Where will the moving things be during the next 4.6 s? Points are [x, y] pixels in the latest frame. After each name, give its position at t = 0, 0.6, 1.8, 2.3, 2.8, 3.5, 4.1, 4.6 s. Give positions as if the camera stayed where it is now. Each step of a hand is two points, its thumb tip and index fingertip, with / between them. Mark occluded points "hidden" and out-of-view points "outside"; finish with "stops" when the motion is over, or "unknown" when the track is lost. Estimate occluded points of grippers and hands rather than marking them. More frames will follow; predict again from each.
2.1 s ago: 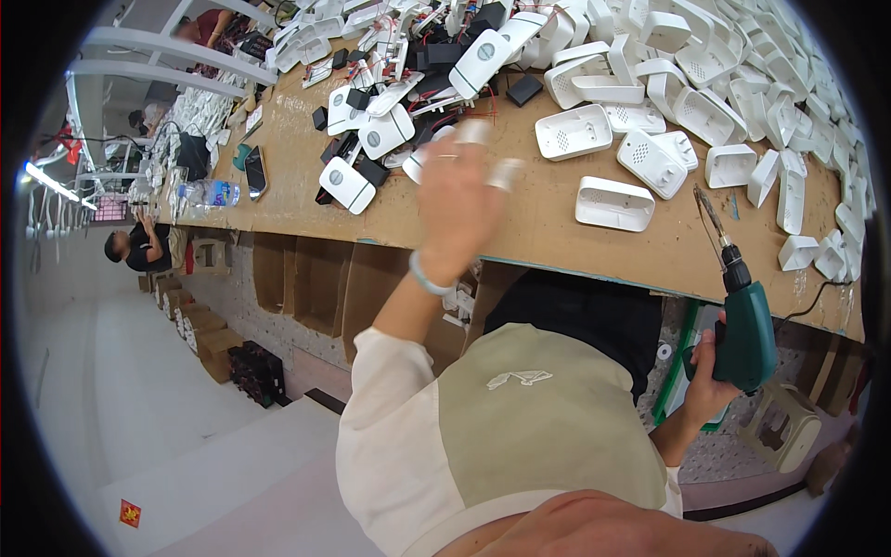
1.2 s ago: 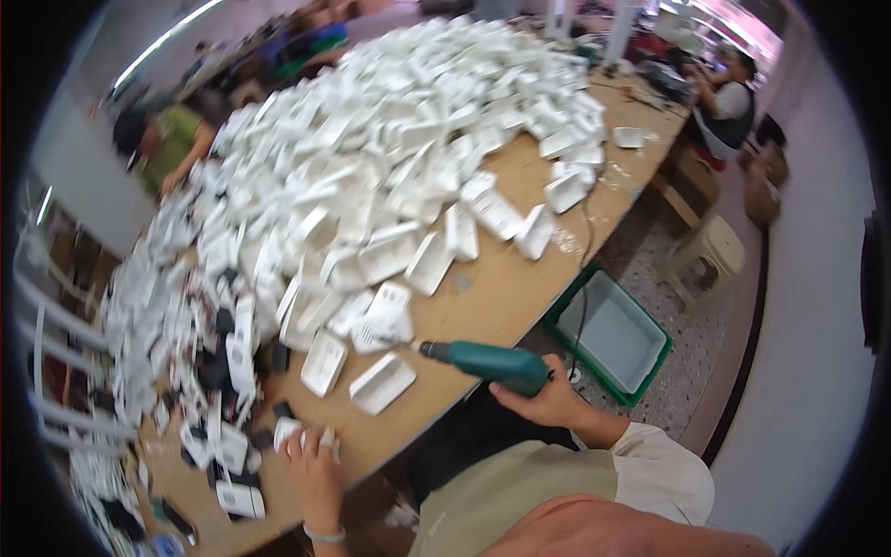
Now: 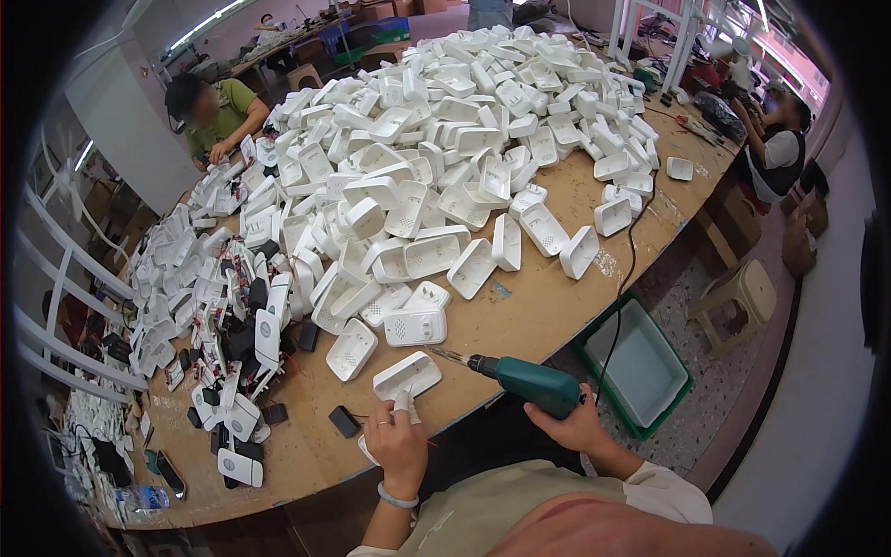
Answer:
green soldering gun: [535, 383] [543, 384] [519, 403] [513, 401] [515, 402] [514, 402] [555, 394] [562, 392]
left hand: [406, 408]/[400, 396] [419, 408]/[412, 395] [420, 392]/[410, 393] [421, 390]/[412, 392] [421, 389]/[412, 393] [421, 387]/[412, 393] [425, 397]/[410, 387] [434, 417]/[431, 398]
right hand: [527, 408]/[532, 397] [533, 410]/[540, 406] [521, 422]/[517, 401] [518, 423]/[513, 401] [519, 423]/[512, 400] [520, 422]/[513, 398] [541, 417]/[544, 406] [543, 417]/[546, 404]

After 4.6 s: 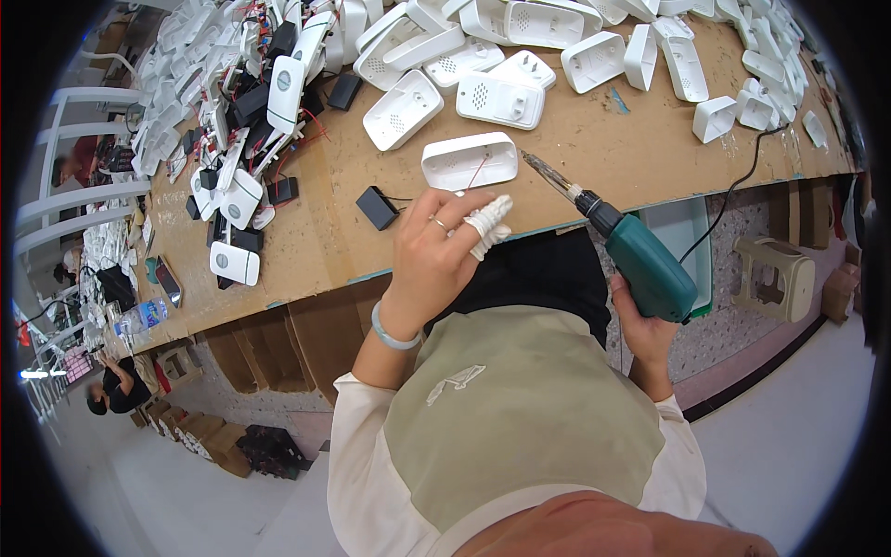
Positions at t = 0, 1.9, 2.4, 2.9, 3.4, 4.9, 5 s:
green soldering gun: [645, 260] [588, 230] [586, 231] [592, 234] [587, 233] [652, 216] [653, 216]
white plastic back shell: [469, 162] [477, 154] [477, 155] [477, 155] [477, 155] [449, 203] [437, 212]
white front panel with wires and black box: [410, 241] [410, 241] [410, 241] [410, 241] [410, 241] [434, 267] [423, 276]
left hand: [490, 227]/[496, 202] [473, 176]/[470, 168] [473, 175]/[470, 169] unknown
right hand: [612, 278]/[622, 264] [584, 254]/[592, 229] [582, 261]/[589, 234] [584, 261]/[590, 232] [582, 262]/[588, 234] [620, 242]/[634, 230] [620, 242]/[634, 230]

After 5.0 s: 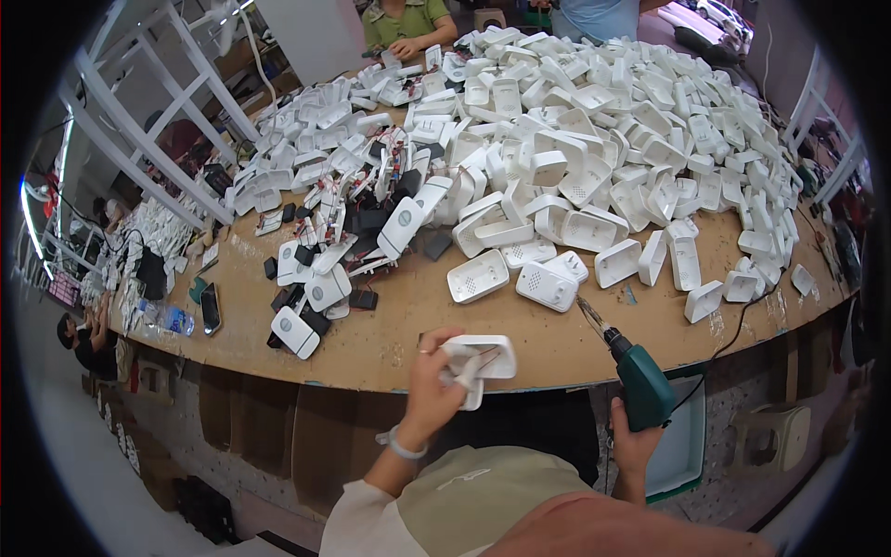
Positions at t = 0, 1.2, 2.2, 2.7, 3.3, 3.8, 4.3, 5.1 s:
green soldering gun: [642, 382] [647, 361] [661, 367] [657, 374] [617, 418] [601, 415] [593, 410] [595, 409]
white plastic back shell: [477, 276] [477, 276] [477, 276] [477, 276] [477, 276] [525, 328] stops
white front panel with wires and black box: [400, 227] [400, 227] [390, 260] [469, 367] stops
left hand: [473, 366]/[470, 352] [466, 395]/[457, 380] [384, 265]/[364, 243] [451, 365]/[440, 316] [497, 367]/[496, 350] [526, 350]/[519, 349] stops
right hand: [613, 402]/[626, 393] [615, 381]/[623, 374] [630, 389]/[643, 369] [621, 394]/[638, 372] [597, 429]/[607, 417] [588, 432]/[600, 410] stops

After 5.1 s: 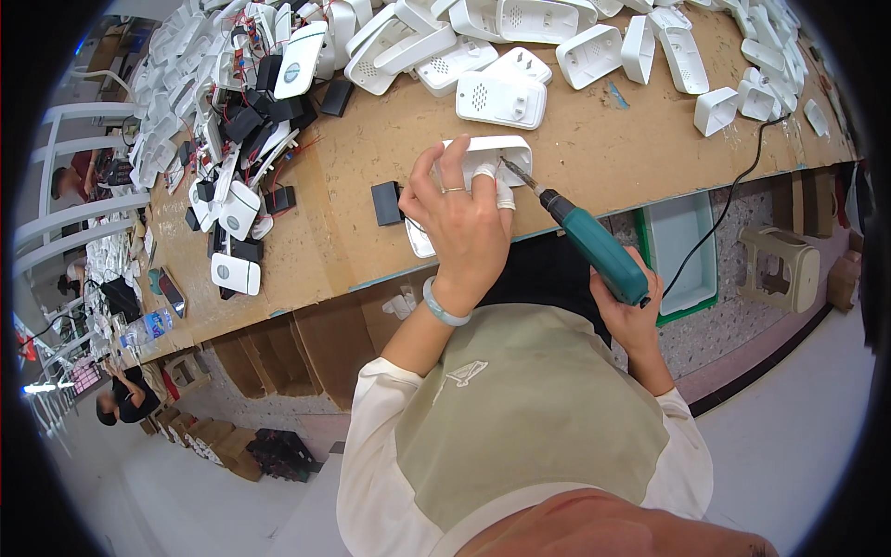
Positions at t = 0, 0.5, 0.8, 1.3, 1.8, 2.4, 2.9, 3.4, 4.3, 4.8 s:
green soldering gun: [601, 252] [600, 251] [631, 260] [647, 269] [637, 262] [611, 246] [603, 236] [605, 234] [622, 243] [642, 252]
left hand: [494, 191]/[482, 189] [494, 193]/[482, 189] [493, 194]/[483, 190] [495, 198]/[480, 185] [476, 214]/[481, 193] [492, 177]/[483, 170] [490, 175]/[480, 177] [490, 174]/[480, 177] [490, 173]/[480, 177] [485, 179]/[477, 167]
right hand: [594, 276]/[602, 253] [594, 277]/[601, 252] [606, 280]/[617, 262] [615, 284]/[626, 268] [609, 278]/[619, 267] [596, 266]/[604, 250] [593, 257]/[601, 238] [595, 257]/[602, 237] [604, 263]/[613, 245] [615, 267]/[625, 257]

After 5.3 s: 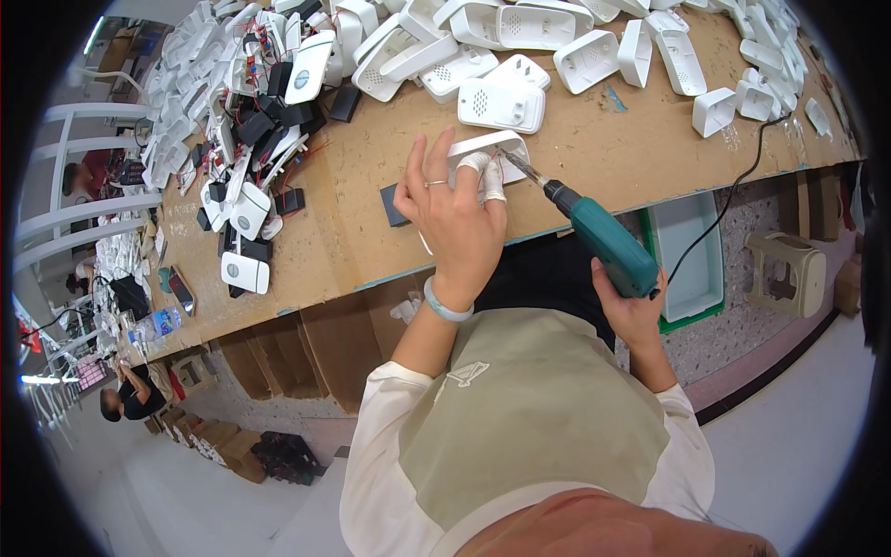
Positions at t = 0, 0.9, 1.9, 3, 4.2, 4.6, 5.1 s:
green soldering gun: [610, 242] [601, 232] [601, 230] [628, 238] [673, 227] [624, 259] [580, 222]
white plastic back shell: [487, 159] [488, 155] [489, 153] [489, 153] [360, 211] [455, 165] [455, 163]
white front panel with wires and black box: [426, 242] [426, 242] [426, 242] [426, 242] [378, 264] [430, 241] [483, 219]
left hand: [488, 177]/[477, 167] [479, 176]/[478, 158] [478, 175]/[477, 157] [477, 180]/[471, 165] [359, 211]/[356, 206] [453, 188]/[446, 182] [454, 182]/[446, 170]
right hand: [597, 263]/[604, 245] [591, 255]/[597, 235] [592, 253]/[599, 235] [605, 260]/[612, 248] [631, 251]/[646, 224] [594, 276]/[603, 263] [566, 247]/[572, 236]

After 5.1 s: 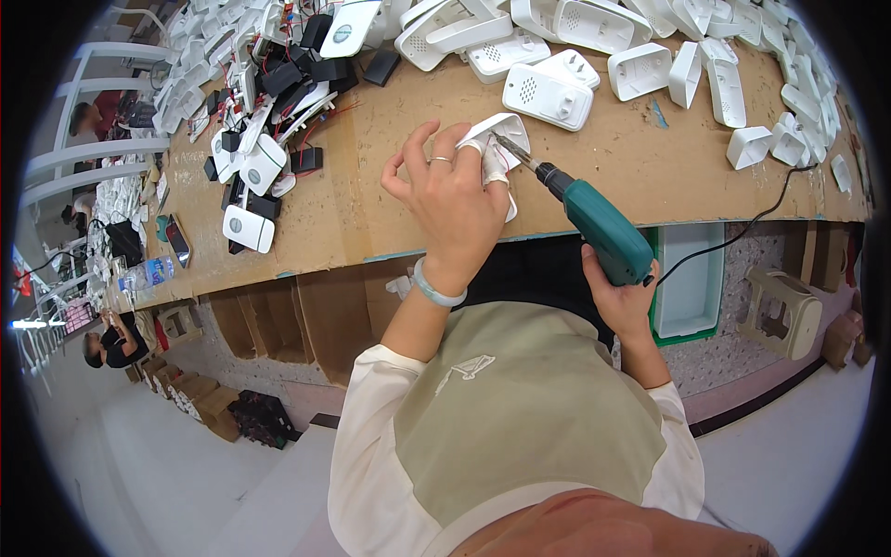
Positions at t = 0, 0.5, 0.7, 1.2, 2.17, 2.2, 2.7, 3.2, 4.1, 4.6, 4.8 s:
green soldering gun: [604, 227] [597, 224] [595, 223] [611, 229] [656, 252] [658, 251] [683, 250] [690, 256] [744, 251] [732, 243] [731, 244]
white plastic back shell: [490, 146] [492, 145] [491, 145] [491, 145] [472, 144] [468, 144] [354, 184] [383, 277] hidden hidden hidden
white front panel with wires and black box: [507, 207] [507, 207] [507, 207] [507, 207] [496, 202] [496, 202] [404, 233] [399, 290] hidden hidden hidden
white plastic back shell with plug prongs: [547, 96] [547, 96] [547, 96] [547, 96] [547, 96] [547, 96] [547, 96] [547, 96] [558, 97] [567, 161] [564, 159]
left hand: [486, 165]/[479, 152] [486, 168]/[477, 152] [485, 169]/[477, 154] [486, 168]/[478, 150] [470, 166]/[461, 155] [467, 165]/[457, 154] [342, 206]/[340, 191] [378, 289]/[378, 282] [533, 124]/[534, 81] [526, 165]/[533, 146] [489, 136]/[474, 121]
right hand: [586, 249]/[595, 240] [585, 246]/[592, 237] [585, 247]/[591, 237] [592, 251]/[599, 240] [620, 266]/[630, 254] [622, 266]/[632, 254] [643, 267]/[660, 242] [642, 270]/[661, 244] [698, 252]/[717, 234] [688, 246]/[704, 228] [687, 251]/[709, 231]

